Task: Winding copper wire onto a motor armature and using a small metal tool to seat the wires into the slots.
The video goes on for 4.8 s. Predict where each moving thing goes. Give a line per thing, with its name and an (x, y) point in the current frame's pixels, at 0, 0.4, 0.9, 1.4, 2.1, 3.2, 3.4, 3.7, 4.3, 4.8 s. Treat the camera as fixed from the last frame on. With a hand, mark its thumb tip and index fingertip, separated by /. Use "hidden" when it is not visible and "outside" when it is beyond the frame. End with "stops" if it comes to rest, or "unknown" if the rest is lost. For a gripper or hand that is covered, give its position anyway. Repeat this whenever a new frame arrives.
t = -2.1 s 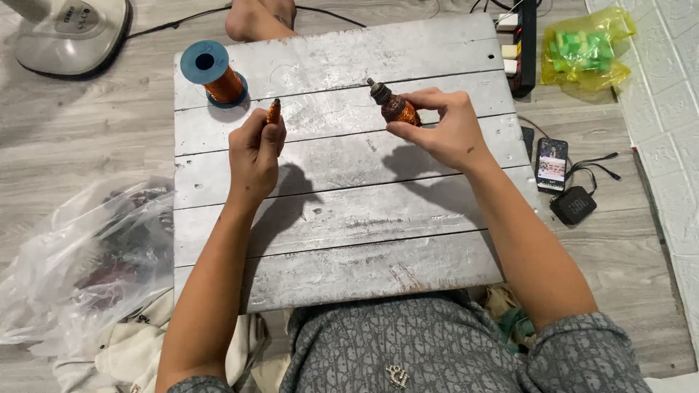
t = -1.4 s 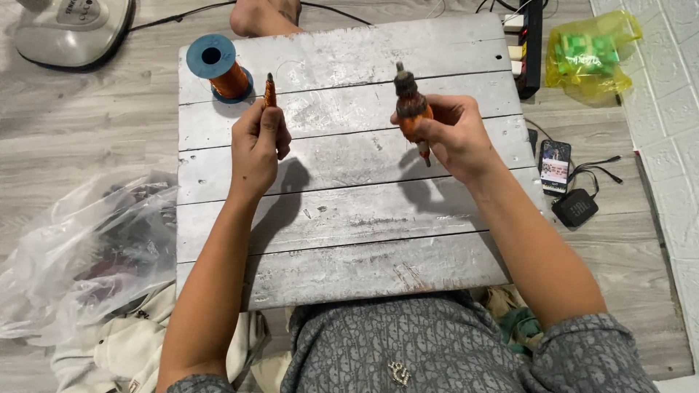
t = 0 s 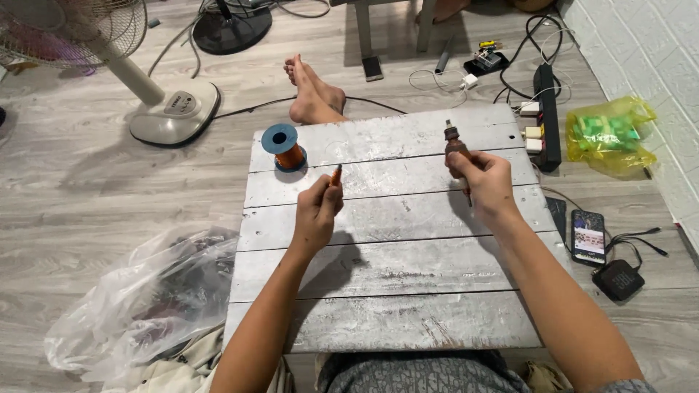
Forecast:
copper-wound motor armature: (458, 156) (465, 222) (437, 199) (465, 158) (427, 193) (438, 188) stops
thin metal tool wrapped in copper wire: (335, 177) (307, 158) (269, 157) (276, 152) (246, 146) (377, 202) (380, 208) (389, 229) (381, 196) (389, 210)
left hand: (337, 184)/(341, 202) (305, 162)/(315, 181) (269, 162)/(288, 176) (275, 160)/(290, 175) (245, 153)/(265, 169) (371, 211)/(368, 218) (375, 218)/(374, 215) (376, 237)/(373, 235) (367, 206)/(366, 204) (372, 223)/(369, 215)
right hand: (447, 154)/(449, 158) (488, 226)/(456, 234) (430, 211)/(432, 195) (467, 145)/(468, 179) (422, 206)/(428, 184) (381, 223)/(375, 214) (380, 215)/(380, 216) (385, 210)/(383, 210) (384, 215)/(384, 215) (383, 216)/(381, 214)

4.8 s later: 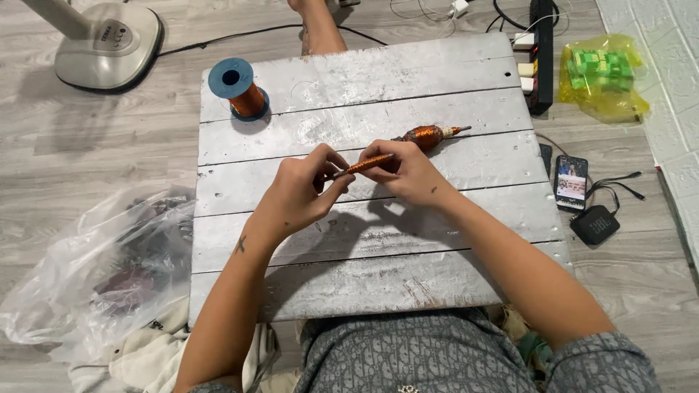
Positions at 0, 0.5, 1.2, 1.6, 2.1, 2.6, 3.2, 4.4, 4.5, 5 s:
copper-wound motor armature: (425, 136) (425, 136) (425, 136) (425, 136) (425, 136) (421, 138) (427, 127) (434, 124) (443, 117) (450, 116)
thin metal tool wrapped in copper wire: (368, 164) (362, 180) (353, 142) (373, 186) (353, 154) (338, 133) (340, 146) (171, 94) (118, 90) (161, 105)
left hand: (349, 180)/(345, 171) (351, 187)/(350, 186) (333, 154)/(334, 158) (356, 186)/(355, 197) (343, 162)/(344, 161) (333, 144)/(333, 148) (339, 154)/(341, 156) (177, 105)/(200, 113) (134, 105)/(159, 105) (167, 121)/(193, 141)
right hand: (361, 171)/(359, 169) (359, 169)/(363, 172) (360, 168)/(361, 167) (361, 164)/(361, 164) (356, 174)/(356, 168) (400, 139)/(397, 124) (413, 142)/(423, 119) (428, 139)/(437, 117) (435, 132)/(446, 110) (442, 117)/(462, 78)

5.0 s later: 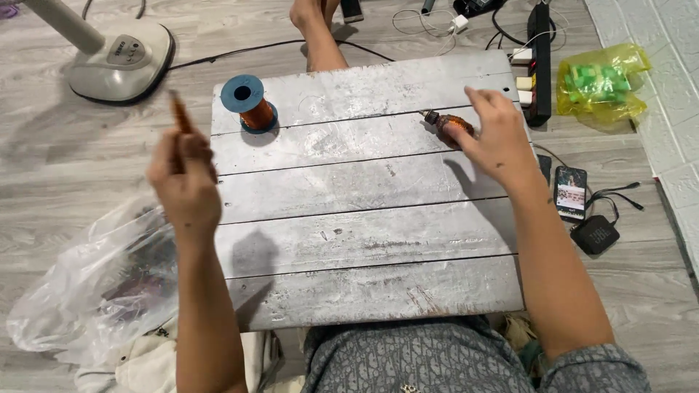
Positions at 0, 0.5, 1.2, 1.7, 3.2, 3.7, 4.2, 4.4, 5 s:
copper-wound motor armature: (453, 129) (455, 128) (455, 128) (455, 128) (455, 128) (455, 128) (453, 126) (454, 123) (384, 91)
thin metal tool wrapped in copper wire: (181, 117) (366, 168) (378, 213) (397, 222) (344, 161) (364, 170) (366, 183) (367, 189) (369, 192)
left hand: (187, 132)/(209, 150) (355, 179)/(354, 188) (354, 223)/(351, 234) (370, 224)/(364, 247) (331, 182)/(339, 201) (352, 178)/(357, 193) (359, 186)/(352, 200) (360, 192)/(353, 205) (362, 198)/(357, 207)
right hand: (446, 130)/(466, 93) (378, 192)/(375, 201) (382, 195)/(379, 195) (372, 182)/(367, 193) (370, 216)/(368, 220) (375, 209)/(378, 221) (446, 143)/(451, 113) (445, 138)/(455, 118) (374, 108)/(380, 93)

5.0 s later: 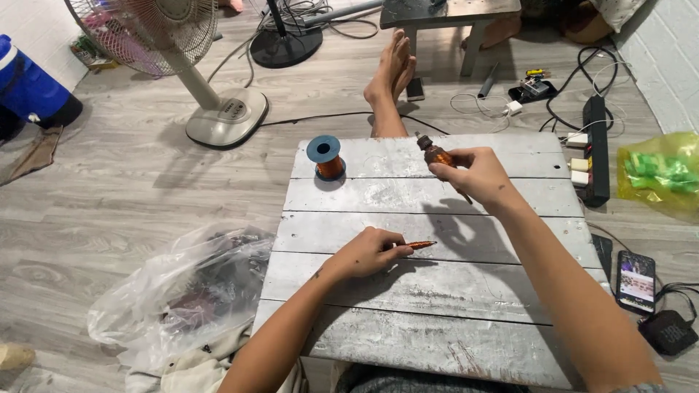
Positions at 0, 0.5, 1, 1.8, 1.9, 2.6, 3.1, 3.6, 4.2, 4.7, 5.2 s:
copper-wound motor armature: (440, 159) (391, 153) (482, 188) (478, 202) stops
thin metal tool wrapped in copper wire: (417, 245) (418, 248) (419, 239) (439, 254) (447, 279) (439, 251) (407, 221) (406, 227) (419, 238) (423, 249) (426, 253)
left hand: (410, 249)/(405, 257) (410, 250)/(405, 257) (411, 242)/(397, 250) (429, 257)/(417, 266) (435, 280)/(424, 291) (420, 256)/(423, 267) (394, 232)/(398, 251) (395, 235)/(389, 255) (405, 246)/(397, 266) (408, 256)/(401, 273) (417, 260)/(399, 268)
right hand: (430, 172)/(436, 161) (380, 163)/(385, 160) (471, 199)/(483, 183) (440, 263)/(430, 273) (439, 261)/(433, 273) (441, 259)/(449, 279) (423, 275)/(424, 291) (410, 272)/(412, 280) (425, 274)/(407, 266) (436, 269)/(435, 286) (641, 272)/(626, 258)

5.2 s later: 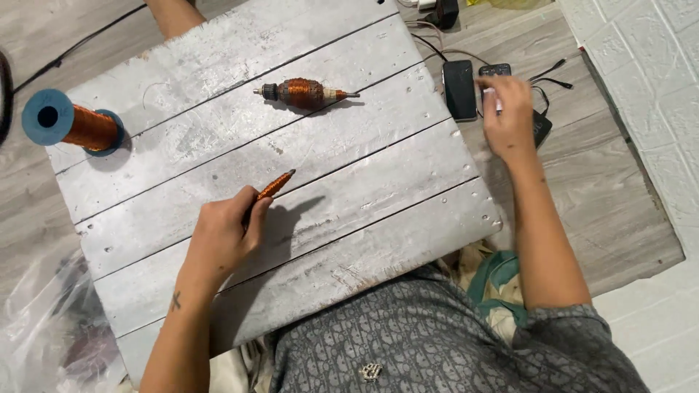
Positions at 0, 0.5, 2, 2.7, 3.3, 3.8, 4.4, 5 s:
thin metal tool wrapped in copper wire: (273, 187) (278, 190) (247, 183) (241, 166) (192, 143) (161, 124) (173, 135) (178, 136)
left hand: (265, 201)/(251, 219) (269, 206)/(260, 216) (236, 193)/(239, 206) (230, 180)/(243, 195) (198, 160)/(222, 177) (173, 133)/(182, 131) (189, 142)/(204, 137) (196, 143)/(206, 135)
right hand: (489, 91)/(475, 81) (458, 145)/(456, 126) (253, 185)/(245, 200) (261, 184)/(256, 190) (261, 160)/(238, 146) (194, 150)/(214, 152) (231, 154)/(221, 166) (224, 163)/(222, 148)

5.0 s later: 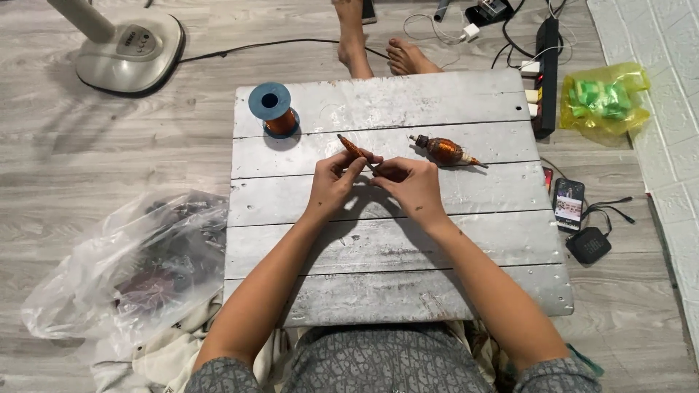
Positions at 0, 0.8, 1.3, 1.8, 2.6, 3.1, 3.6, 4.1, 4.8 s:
right hand: (369, 179)/(373, 168) (373, 173)/(367, 170) (367, 178)/(364, 170) (360, 191)/(356, 202) (355, 188)/(353, 207) (360, 187)/(366, 190) (368, 188)/(364, 182) (366, 193)/(353, 197) (365, 195)/(360, 198)

